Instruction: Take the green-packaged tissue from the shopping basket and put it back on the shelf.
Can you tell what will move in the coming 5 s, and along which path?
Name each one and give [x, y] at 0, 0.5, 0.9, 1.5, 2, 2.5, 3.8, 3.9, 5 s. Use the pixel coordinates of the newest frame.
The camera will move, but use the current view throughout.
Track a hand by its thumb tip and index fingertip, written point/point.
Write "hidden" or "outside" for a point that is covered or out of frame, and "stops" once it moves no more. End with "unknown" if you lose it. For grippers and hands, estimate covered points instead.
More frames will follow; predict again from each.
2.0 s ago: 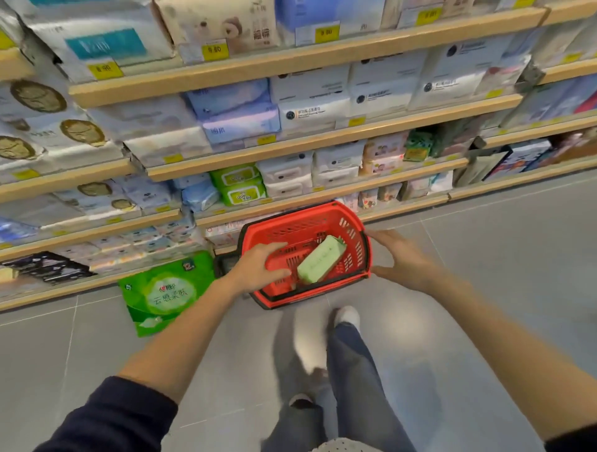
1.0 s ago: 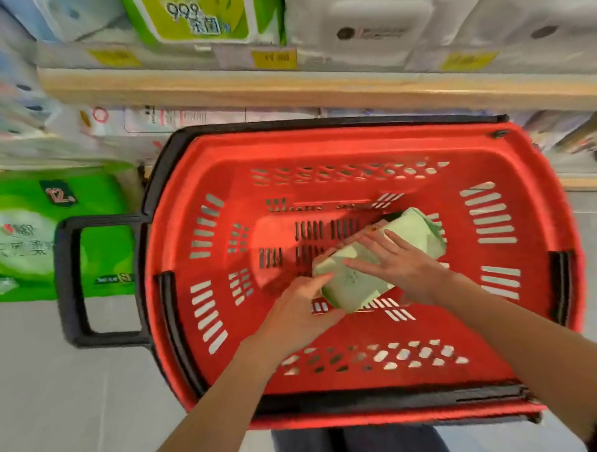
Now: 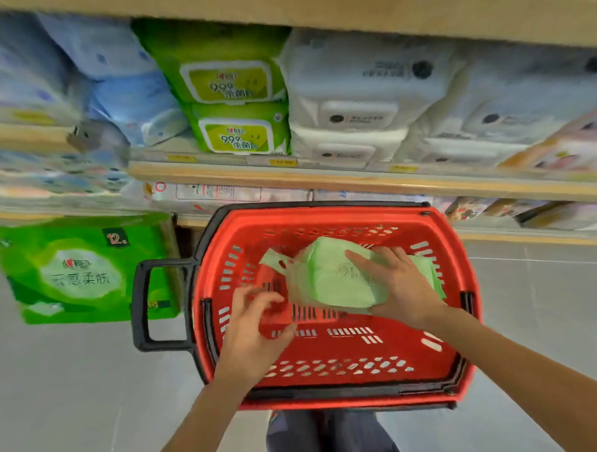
light green avocado-print tissue pack: [359, 275] [443, 231] hidden hidden hidden hidden hidden hidden hidden
right hand: [356, 310]/[347, 250] outside/[565, 106] unknown

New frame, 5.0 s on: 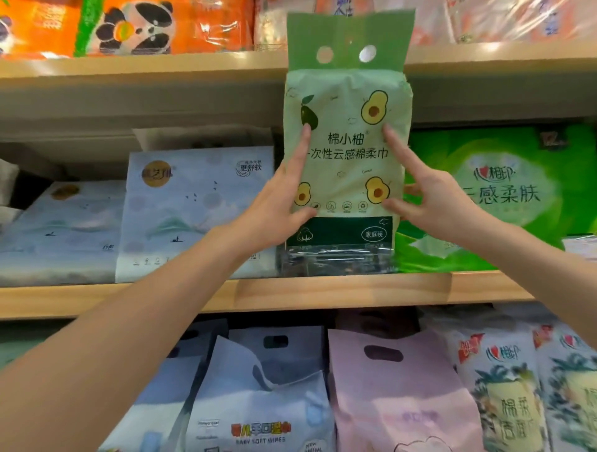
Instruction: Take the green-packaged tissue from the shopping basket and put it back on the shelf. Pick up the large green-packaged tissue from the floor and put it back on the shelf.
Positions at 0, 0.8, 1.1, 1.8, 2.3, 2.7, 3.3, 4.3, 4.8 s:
light green avocado-print tissue pack: [345, 157] [334, 204] [333, 204] [323, 211] stops
left hand: [318, 208]/[310, 123] [315, 238]/[309, 172] [315, 238]/[305, 173] [270, 267]/[264, 217] outside unknown
right hand: [381, 203]/[384, 123] [371, 233]/[355, 175] [367, 235]/[355, 177] [360, 266]/[357, 220] outside unknown

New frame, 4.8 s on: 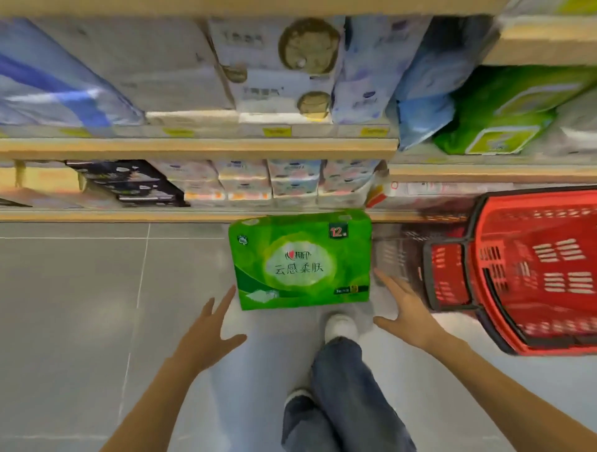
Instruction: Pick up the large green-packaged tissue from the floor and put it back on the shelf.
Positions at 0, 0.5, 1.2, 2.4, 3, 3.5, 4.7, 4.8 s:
left hand: [247, 331]/[227, 280] [267, 293]/[245, 253] [250, 293]/[227, 247] unknown
right hand: [370, 320]/[375, 270] [347, 287]/[361, 247] [340, 289]/[356, 241] unknown

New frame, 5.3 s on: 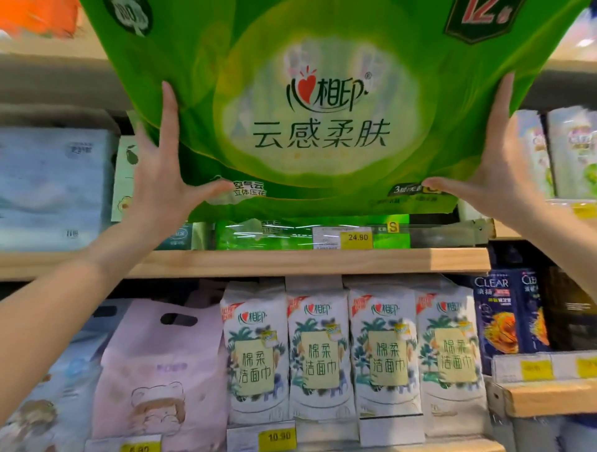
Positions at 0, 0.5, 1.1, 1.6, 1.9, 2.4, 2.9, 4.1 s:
large bright green tissue multipack: [319, 104] [325, 113] [324, 153] [327, 156] [324, 158] [325, 157] [328, 159] [325, 171]
left hand: [238, 183]/[161, 87] [248, 185]/[196, 87] [248, 218]/[206, 129] [245, 155]/[220, 101] [292, 127]/[263, 58] [288, 125]/[262, 57] [291, 128]/[264, 59] [272, 160]/[261, 128]
right hand: [421, 178]/[502, 80] [410, 191]/[467, 96] [401, 198]/[450, 132] [354, 135]/[401, 64] [348, 139]/[392, 69] [348, 139]/[388, 69] [348, 141]/[385, 70] [363, 174]/[373, 127]

